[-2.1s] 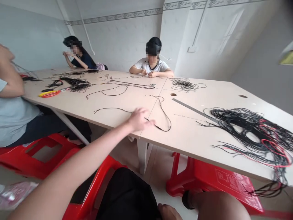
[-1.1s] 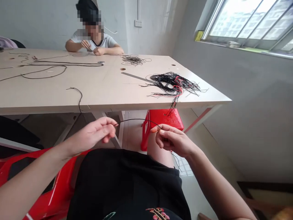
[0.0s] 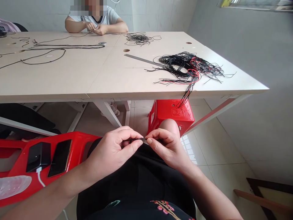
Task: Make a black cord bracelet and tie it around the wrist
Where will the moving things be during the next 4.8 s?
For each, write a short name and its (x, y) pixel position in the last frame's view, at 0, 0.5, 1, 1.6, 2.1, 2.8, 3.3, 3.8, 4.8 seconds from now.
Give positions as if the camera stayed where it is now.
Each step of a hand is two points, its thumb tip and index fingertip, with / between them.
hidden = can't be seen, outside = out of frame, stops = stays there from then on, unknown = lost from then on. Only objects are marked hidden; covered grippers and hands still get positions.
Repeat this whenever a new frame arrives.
thin black cord: (144, 139) (143, 140) (142, 142) (145, 138) (160, 140) (154, 140) (160, 140) (164, 140) (158, 145)
left hand: (142, 141)/(143, 143) (138, 141)/(144, 141) (139, 143)/(140, 145) (139, 139)/(138, 141) (144, 139)/(143, 140) (154, 141)/(153, 143) (160, 140)/(158, 143) (158, 142)/(155, 145) (157, 147)/(156, 149)
right hand: (147, 140)/(146, 143) (144, 141)/(144, 144) (145, 144)/(144, 148) (153, 140)/(151, 142) (184, 135)/(182, 137) (157, 142)/(155, 143) (162, 140)/(163, 142) (180, 134)/(180, 133) (160, 146)/(156, 147)

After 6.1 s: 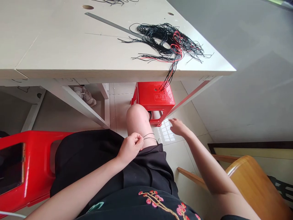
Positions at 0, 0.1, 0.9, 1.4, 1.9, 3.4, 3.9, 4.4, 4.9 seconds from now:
thin black cord: (148, 136) (148, 135) (135, 130) (132, 128) (130, 125) (132, 118) (131, 117) (132, 115) (130, 114)
left hand: (143, 139)/(142, 143) (144, 139)/(142, 143) (135, 131)/(134, 134) (132, 129)/(131, 132) (130, 125)/(128, 129) (130, 119)/(129, 121) (130, 117)/(127, 119) (129, 116)/(128, 118) (127, 115)/(127, 115)
right hand: (163, 122)/(161, 118) (160, 119)/(159, 110) (134, 115)/(138, 104) (128, 110)/(134, 97) unknown

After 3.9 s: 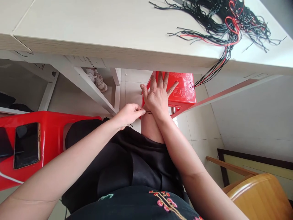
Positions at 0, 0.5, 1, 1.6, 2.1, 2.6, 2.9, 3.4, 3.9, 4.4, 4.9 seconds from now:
thin black cord: (148, 112) (148, 110) (147, 109) stops
left hand: (146, 112)/(143, 114) (146, 111)/(144, 113) (144, 110)/(144, 109) (143, 110)/(141, 109) (142, 106)/(141, 111) (145, 108)/(143, 110) (145, 107)/(142, 107) (142, 103)/(141, 109) (144, 107)/(142, 108) (143, 104)/(142, 111) (144, 110)/(142, 110)
right hand: (142, 84)/(151, 75) (144, 79)/(152, 72) (144, 78)/(151, 72) (142, 79)/(151, 73) (142, 79)/(150, 73) (143, 79)/(151, 73) (143, 78)/(149, 73) (143, 75)/(149, 73) stops

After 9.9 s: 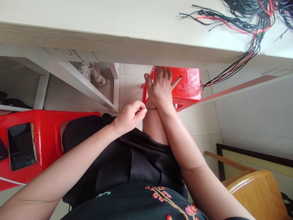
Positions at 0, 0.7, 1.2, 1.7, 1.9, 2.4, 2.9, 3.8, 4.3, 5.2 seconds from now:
thin black cord: (151, 109) (150, 110) (151, 109) (151, 110) (150, 110) (152, 109) (149, 111) (152, 109) (154, 113) (158, 113)
left hand: (145, 110)/(143, 113) (145, 113)/(143, 113) (144, 108)/(143, 112) (146, 109)/(145, 113) (146, 115)/(144, 113) (146, 109)/(144, 114) (145, 115)/(144, 113) (146, 110)/(145, 114) (149, 108)/(148, 107) (153, 115)/(154, 115)
right hand: (146, 72)/(153, 69) (146, 74)/(153, 69) (147, 72)/(152, 68) (147, 72)/(152, 68) (147, 73)/(152, 69) (146, 73)/(153, 68) (146, 73)/(152, 68) (159, 65)/(158, 69) (190, 74)/(170, 70) (179, 76)/(169, 64)

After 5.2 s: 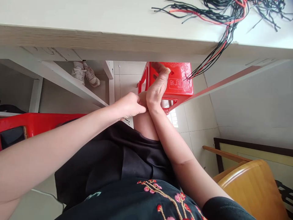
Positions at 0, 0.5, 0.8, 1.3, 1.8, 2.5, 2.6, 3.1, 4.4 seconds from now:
thin black cord: (146, 109) (150, 110) (151, 111) (144, 117) (129, 129) (136, 131) (136, 131) (128, 125) (118, 127)
left hand: (143, 111)/(143, 112) (152, 114)/(143, 111) (152, 114)/(143, 109) (146, 121)/(134, 124) (133, 132)/(124, 134) (114, 131)/(133, 138) (116, 127)/(132, 135) (132, 128)/(132, 132) (119, 122)/(119, 124)
right hand: (164, 71)/(154, 60) (171, 74)/(151, 68) (170, 70)/(150, 70) (144, 125)/(143, 121) (128, 137)/(129, 131) (139, 127)/(139, 133) (137, 128)/(138, 135) (131, 134)/(132, 138) (120, 140)/(124, 140)

